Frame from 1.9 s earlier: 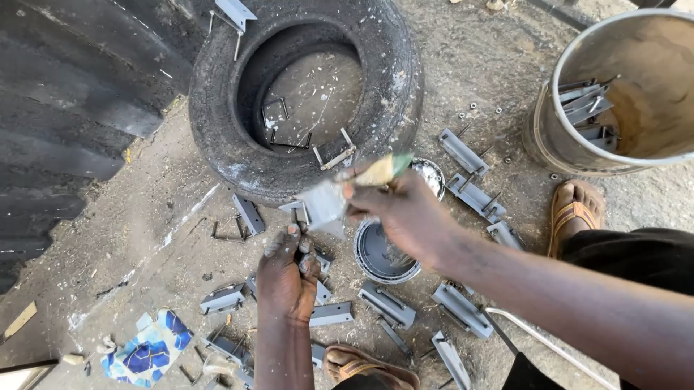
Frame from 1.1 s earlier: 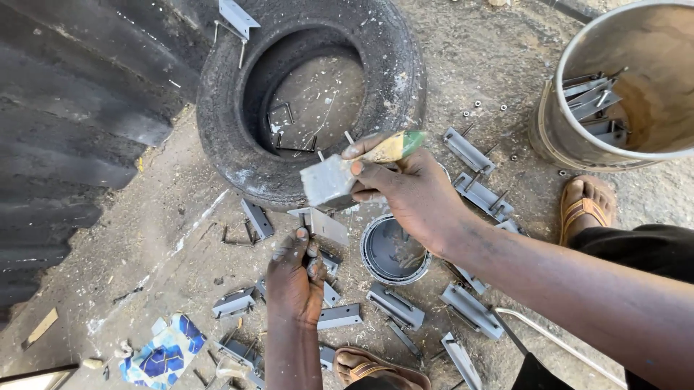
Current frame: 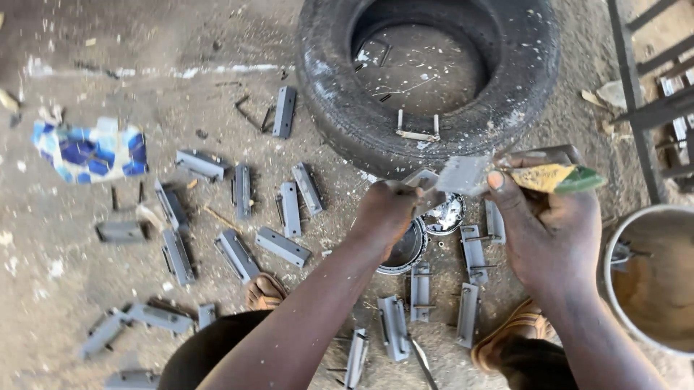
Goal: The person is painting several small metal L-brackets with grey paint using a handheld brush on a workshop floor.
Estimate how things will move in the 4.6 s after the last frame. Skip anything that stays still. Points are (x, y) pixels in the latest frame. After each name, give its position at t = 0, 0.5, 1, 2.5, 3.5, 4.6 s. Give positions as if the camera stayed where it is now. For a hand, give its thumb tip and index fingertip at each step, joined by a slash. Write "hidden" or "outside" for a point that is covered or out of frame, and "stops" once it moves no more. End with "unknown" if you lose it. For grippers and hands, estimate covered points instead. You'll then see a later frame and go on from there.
paintbrush with green-tipped yellow handle: (510, 177) (488, 198) (490, 203) (513, 191) (484, 153) (504, 246)
grey painted L-bracket: (421, 184) (407, 183) (410, 179) (402, 175) (385, 163) (372, 162)
U-shaped two-bolt clamp: (418, 131) (418, 131) (418, 131) (418, 131) (418, 131) (456, 219)
left hand: (416, 192)/(423, 202) (428, 187)/(434, 199) (427, 188)/(428, 197) (440, 184)/(432, 199) (378, 164)/(370, 176) (342, 143)/(347, 162)
right hand: (492, 174)/(495, 188) (472, 200)/(487, 191) (472, 199)/(492, 191) (499, 190)/(525, 177) (467, 170)/(474, 164) (478, 216)/(463, 223)

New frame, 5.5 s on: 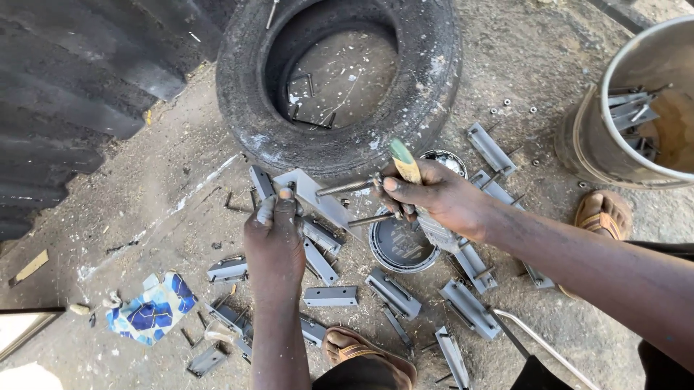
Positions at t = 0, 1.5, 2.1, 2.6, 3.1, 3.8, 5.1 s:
paintbrush with green-tipped yellow handle: (421, 197) (407, 220) (413, 221) (386, 218) (420, 203) (402, 185) (383, 210)
grey painted L-bracket: (313, 197) (309, 206) (311, 208) (318, 196) (326, 201) (336, 206) (324, 218)
U-shaped two-bolt clamp: (369, 200) (354, 221) (357, 221) (349, 216) (376, 208) (367, 185) (350, 175)
left hand: (282, 187)/(304, 213) (283, 197)/(302, 210) (284, 198)/(304, 212) (293, 203)/(310, 208) (326, 197)/(320, 194) (331, 196)/(327, 202) (302, 196)/(300, 199)
right hand: (384, 179)/(378, 194) (378, 225)/(374, 232) (380, 218)/(373, 224) (368, 226)/(366, 212) (392, 185)/(382, 197) (379, 202)/(387, 189) (375, 258)/(375, 173)

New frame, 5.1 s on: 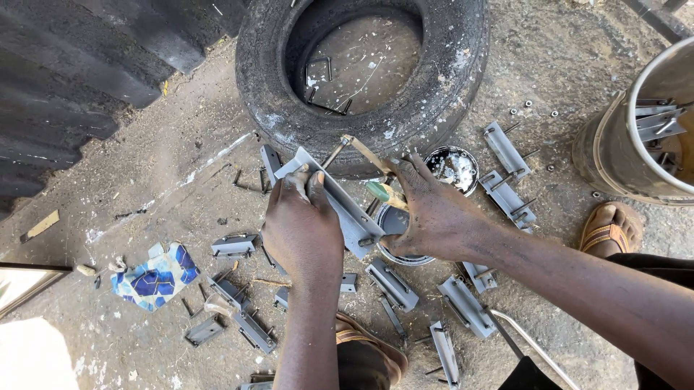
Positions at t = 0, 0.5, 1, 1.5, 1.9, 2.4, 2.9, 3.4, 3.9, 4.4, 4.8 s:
paintbrush with green-tipped yellow handle: (393, 200) (406, 192) (442, 185) (455, 167) (464, 163) (463, 165) (474, 182) (476, 185) (472, 176) (478, 168) (480, 172)
grey painted L-bracket: (334, 203) (312, 187) (334, 186) (347, 163) (357, 150) (359, 156) (362, 157) (359, 156) (389, 136) (400, 138) (397, 150)
U-shaped two-bolt clamp: (363, 163) (359, 167) (393, 177) (408, 151) (419, 141) (417, 147) (426, 146) (427, 149) (435, 134) (445, 128) (434, 138)
left hand: (314, 178)/(312, 181) (304, 175)/(305, 173) (334, 171)/(329, 172) (316, 198)/(290, 184) (318, 189)/(320, 175) (343, 197)/(327, 180) (354, 195)/(349, 183) (359, 196)/(355, 181) (374, 204)/(368, 198) (387, 197)/(387, 196) (380, 203)/(381, 199)
right hand: (380, 247)/(388, 163) (379, 235)/(387, 169) (405, 184)/(408, 191) (416, 155)/(409, 161) (422, 148)/(414, 157) (424, 149)/(416, 160) (435, 144)/(434, 161) (433, 153)/(425, 171) (434, 140)/(432, 154) (456, 124)/(449, 139) (437, 140)/(438, 148)

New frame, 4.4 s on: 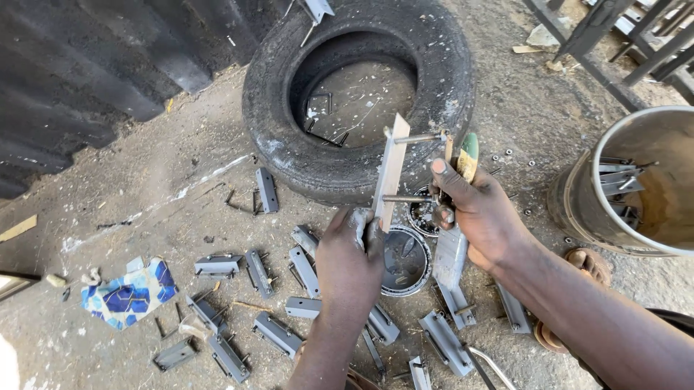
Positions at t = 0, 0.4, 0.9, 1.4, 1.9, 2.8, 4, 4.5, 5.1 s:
paintbrush with green-tipped yellow handle: (458, 206) (460, 209) (447, 222) (460, 209) (447, 215) (432, 233) (438, 223) (450, 207) (424, 235)
grey painted L-bracket: (390, 173) (387, 183) (369, 177) (380, 170) (373, 177) (382, 216) (386, 227) (369, 214) (377, 215)
U-shaped two-bolt clamp: (430, 168) (420, 176) (407, 176) (414, 168) (405, 172) (403, 241) (384, 214) (368, 206) (374, 210)
left hand: (375, 226)/(375, 225) (368, 230)/(369, 227) (355, 229)/(356, 227) (376, 222)/(374, 216) (360, 233)/(359, 227) (364, 234)/(365, 227) (375, 235)/(379, 231) (336, 223)/(336, 222) (347, 225)/(352, 233)
right hand: (439, 166)/(433, 178) (423, 178)/(424, 185) (414, 194)/(415, 201) (425, 175)/(422, 183) (414, 189)/(419, 194) (418, 276)/(395, 213) (416, 239)/(414, 224) (417, 223)/(412, 176) (393, 264)/(365, 199)

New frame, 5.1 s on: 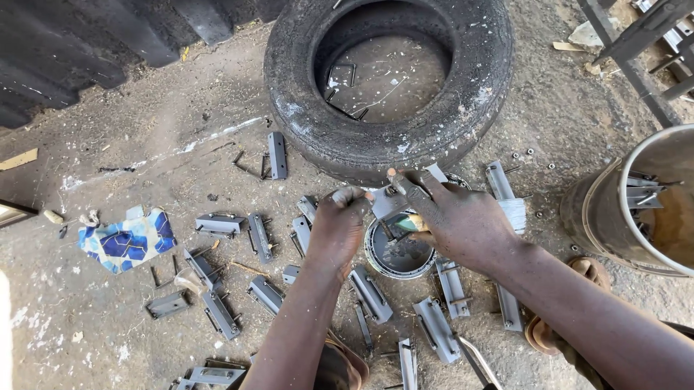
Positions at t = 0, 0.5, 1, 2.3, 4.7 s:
paintbrush with green-tipped yellow handle: (450, 220) (457, 221) (458, 221) (391, 146) outside
grey painted L-bracket: (403, 193) (399, 207) (393, 204) (371, 144) (378, 150)
U-shaped two-bolt clamp: (401, 187) (401, 202) (397, 198) (371, 141) (384, 142)
left hand: (370, 199)/(374, 208) (383, 221)/(387, 226) (375, 200)/(379, 204) (263, 155)/(279, 162) (588, 164)/(562, 157)
right hand: (412, 246)/(395, 175) (414, 239)/(407, 190) (415, 234)/(411, 194) (364, 156)/(395, 131) outside

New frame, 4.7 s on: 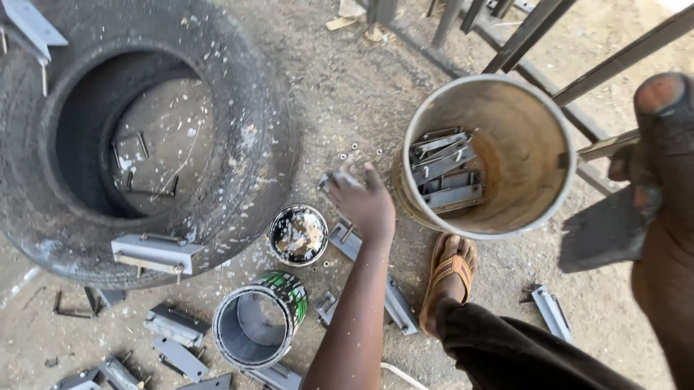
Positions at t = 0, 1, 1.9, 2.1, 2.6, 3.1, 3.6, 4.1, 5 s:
paintbrush with green-tipped yellow handle: (623, 222) outside (256, 384) (232, 361) (234, 282) (224, 341) (277, 289) (268, 298) (208, 297)
rusty unpainted L-bracket: hidden (438, 168) outside (147, 374) outside outside outside outside outside
left hand: (368, 165)/(350, 163) (472, 193)/(468, 178) outside/(171, 384) outside/(146, 387) outside outside outside outside outside
right hand: (654, 95)/(670, 74) (621, 71)/(677, 77) (182, 338)/(196, 323) (173, 317)/(173, 292) (200, 229)/(200, 255) (215, 350)/(231, 327) (275, 303)/(285, 293) (255, 306)/(282, 291) (206, 288)/(220, 286)

